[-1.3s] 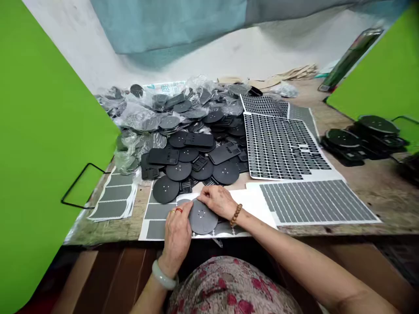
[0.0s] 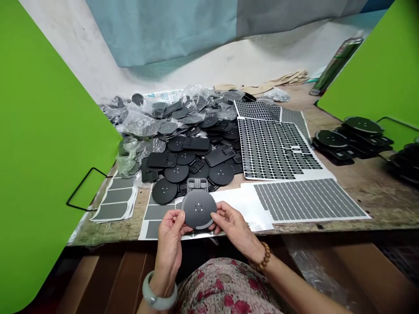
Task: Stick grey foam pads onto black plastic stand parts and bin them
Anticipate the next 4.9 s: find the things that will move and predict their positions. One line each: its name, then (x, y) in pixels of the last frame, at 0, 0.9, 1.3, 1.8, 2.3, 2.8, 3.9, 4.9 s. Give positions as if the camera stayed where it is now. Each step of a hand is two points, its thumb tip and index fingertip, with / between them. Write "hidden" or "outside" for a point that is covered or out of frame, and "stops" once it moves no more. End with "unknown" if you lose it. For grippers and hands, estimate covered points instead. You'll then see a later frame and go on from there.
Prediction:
curved grey foam pad: (204, 225) (219, 211) stops
curved grey foam pad: hidden (239, 222) (239, 222) (239, 223) (239, 223) (236, 215) (194, 199) (193, 200)
white backing sheet of curved grey pads: (229, 208) (229, 208) (225, 213) stops
left hand: (186, 211)/(183, 214) (204, 230)/(205, 236) (237, 257)/(247, 247) (232, 256)/(245, 242) (247, 265)/(246, 240) (247, 265)/(246, 244) unknown
right hand: (210, 212)/(210, 214) (226, 194)/(227, 195) (251, 224)/(247, 226) (251, 224)/(249, 225) (250, 222)/(249, 227) (248, 214)/(249, 220) (200, 196)/(201, 198) (201, 198)/(201, 199)

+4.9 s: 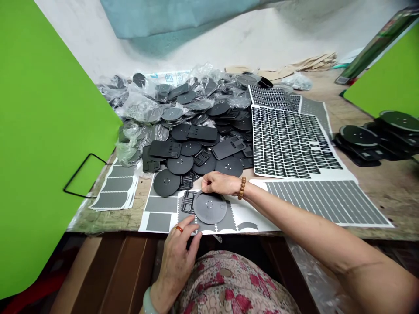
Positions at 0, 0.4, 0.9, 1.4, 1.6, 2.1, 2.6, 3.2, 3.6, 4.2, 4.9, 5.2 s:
black plastic stand with round base: (207, 206) (207, 207) (208, 207) (207, 206) (208, 206) (208, 206) (207, 206) (208, 213) (214, 218) (227, 227) (210, 201) (209, 201)
curved grey foam pad: (225, 208) (225, 209) (225, 209) (225, 208) (225, 208) (225, 208) (224, 208) (231, 214) (237, 215) (231, 198) (225, 183) (223, 183)
curved grey foam pad: (198, 194) (200, 195) (200, 194) (202, 190) (204, 190) (202, 193) (199, 194) (198, 200) (203, 204) (219, 216) (196, 195) (195, 199)
left hand: (196, 233)/(199, 227) (209, 230)/(203, 216) (208, 228)/(203, 216) (206, 227)/(203, 216) (207, 222)/(203, 207) (208, 219)/(204, 204) (178, 203)/(174, 197) (185, 205)/(188, 201) (190, 210)/(193, 210) (206, 216)/(207, 216) (192, 211)/(186, 208) (192, 213)/(188, 207)
right hand: (205, 192)/(205, 194) (207, 192)/(206, 193) (205, 189)/(204, 193) (210, 181)/(205, 179) (212, 175)/(210, 180) (208, 185)/(206, 190) (217, 197)/(218, 196) (221, 201)/(224, 200) (236, 198)/(230, 206) (224, 200)/(232, 205) (236, 209)/(233, 203) (236, 206)/(231, 201)

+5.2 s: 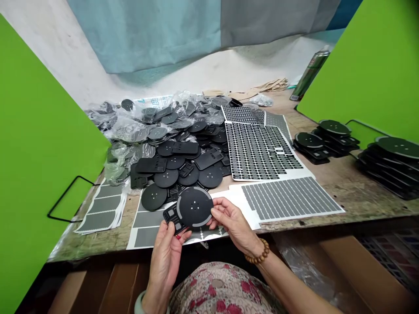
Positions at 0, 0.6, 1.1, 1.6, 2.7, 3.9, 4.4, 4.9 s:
black plastic stand with round base: (191, 208) (197, 212) (196, 219) (196, 222) (207, 200) (315, 137) stops
curved grey foam pad: (178, 207) (187, 215) hidden hidden hidden hidden hidden hidden
left hand: (176, 221)/(173, 216) (188, 226)/(188, 216) (167, 235)/(180, 222) (174, 233)/(163, 224) (218, 223)/(207, 214) (224, 227)/(220, 225) (214, 220)/(213, 219) (203, 227)/(207, 220)
right hand: (212, 208)/(210, 205) (217, 204)/(214, 203) (217, 216)/(223, 216) (217, 215)/(225, 217) (217, 215)/(220, 205) (329, 140)/(337, 138) (246, 167)/(243, 164) (218, 164)/(207, 155)

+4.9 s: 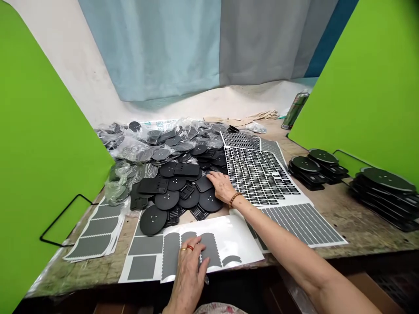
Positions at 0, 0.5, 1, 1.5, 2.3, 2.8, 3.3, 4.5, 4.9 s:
black plastic stand with round base: (209, 201) (209, 201) (209, 201) (209, 201) (214, 209) (214, 205) (217, 242) (197, 241) (196, 239)
left hand: (203, 256)/(207, 248) (202, 258)/(207, 249) (201, 258)/(207, 248) (203, 259)/(208, 248) (203, 259)/(209, 248) (204, 260)/(209, 249) (183, 230)/(199, 235) (193, 245)/(177, 226) (219, 281)/(226, 268)
right hand: (219, 187)/(208, 177) (217, 184)/(206, 177) (217, 183)/(205, 178) (216, 180)/(204, 177) (218, 199)/(219, 193) (219, 194)/(221, 193) (222, 216)/(221, 215) (243, 256)/(242, 259) (244, 257)/(244, 262)

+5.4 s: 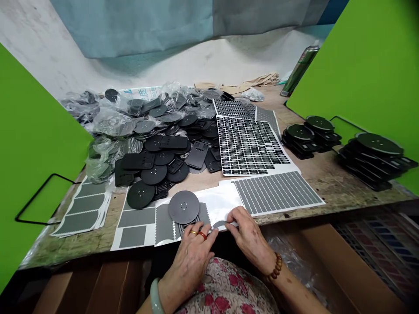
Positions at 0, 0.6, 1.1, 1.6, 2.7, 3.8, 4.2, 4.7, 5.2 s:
curved grey foam pad: (220, 223) (216, 225) (217, 223) (215, 224) (220, 218) (230, 208) (195, 220) (182, 210) (178, 207)
left hand: (208, 252)/(219, 229) (210, 249)/(219, 227) (209, 253)/(218, 228) (206, 252)/(218, 227) (208, 254)/(218, 229) (210, 246)/(218, 227) (191, 223)/(194, 225) (169, 211)/(171, 214) (166, 208)/(170, 209)
right hand: (232, 223)/(230, 224) (228, 226)/(226, 231) (224, 217)/(219, 220) (221, 222)/(216, 227) (226, 212)/(225, 215) (229, 205)/(234, 205) (202, 221)/(202, 225) (192, 206)/(195, 205) (183, 207)/(188, 209)

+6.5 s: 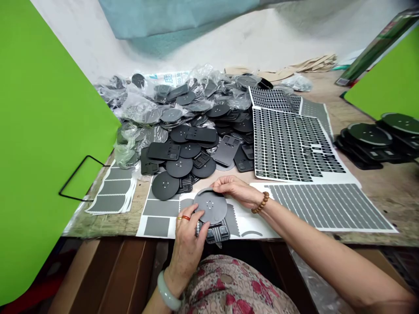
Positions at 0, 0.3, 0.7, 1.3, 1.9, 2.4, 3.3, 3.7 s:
left hand: (204, 222)/(204, 212) (194, 217)/(194, 209) (195, 217)/(197, 212) (199, 217)/(201, 213) (207, 216)/(207, 211) (213, 217)/(210, 207) (217, 217)/(212, 204) (217, 218)/(211, 202)

